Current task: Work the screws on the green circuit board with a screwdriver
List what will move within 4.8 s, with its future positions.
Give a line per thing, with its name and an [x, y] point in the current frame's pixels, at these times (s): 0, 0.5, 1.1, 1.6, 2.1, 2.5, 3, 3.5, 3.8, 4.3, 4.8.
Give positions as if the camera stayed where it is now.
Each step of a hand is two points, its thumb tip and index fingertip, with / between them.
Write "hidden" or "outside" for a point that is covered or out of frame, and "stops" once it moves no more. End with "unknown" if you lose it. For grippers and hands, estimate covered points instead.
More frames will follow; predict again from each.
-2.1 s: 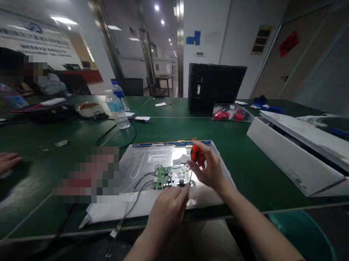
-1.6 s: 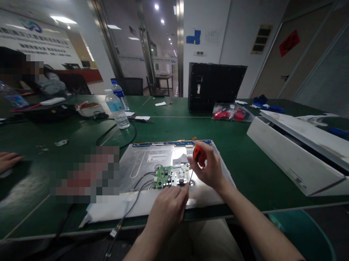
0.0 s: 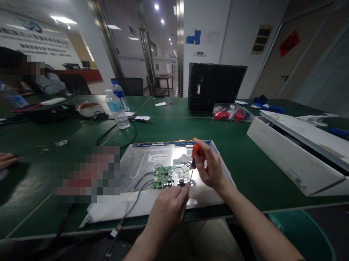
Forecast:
right hand: [196, 158]/[193, 142] [197, 158]/[193, 140] [195, 158]/[193, 142] [190, 160]/[196, 145] [192, 158]/[202, 147] [196, 158]/[193, 141] [195, 159]/[192, 143] [191, 159]/[193, 146] [199, 157]/[193, 141] [196, 158]/[192, 143] [192, 160]/[192, 145]

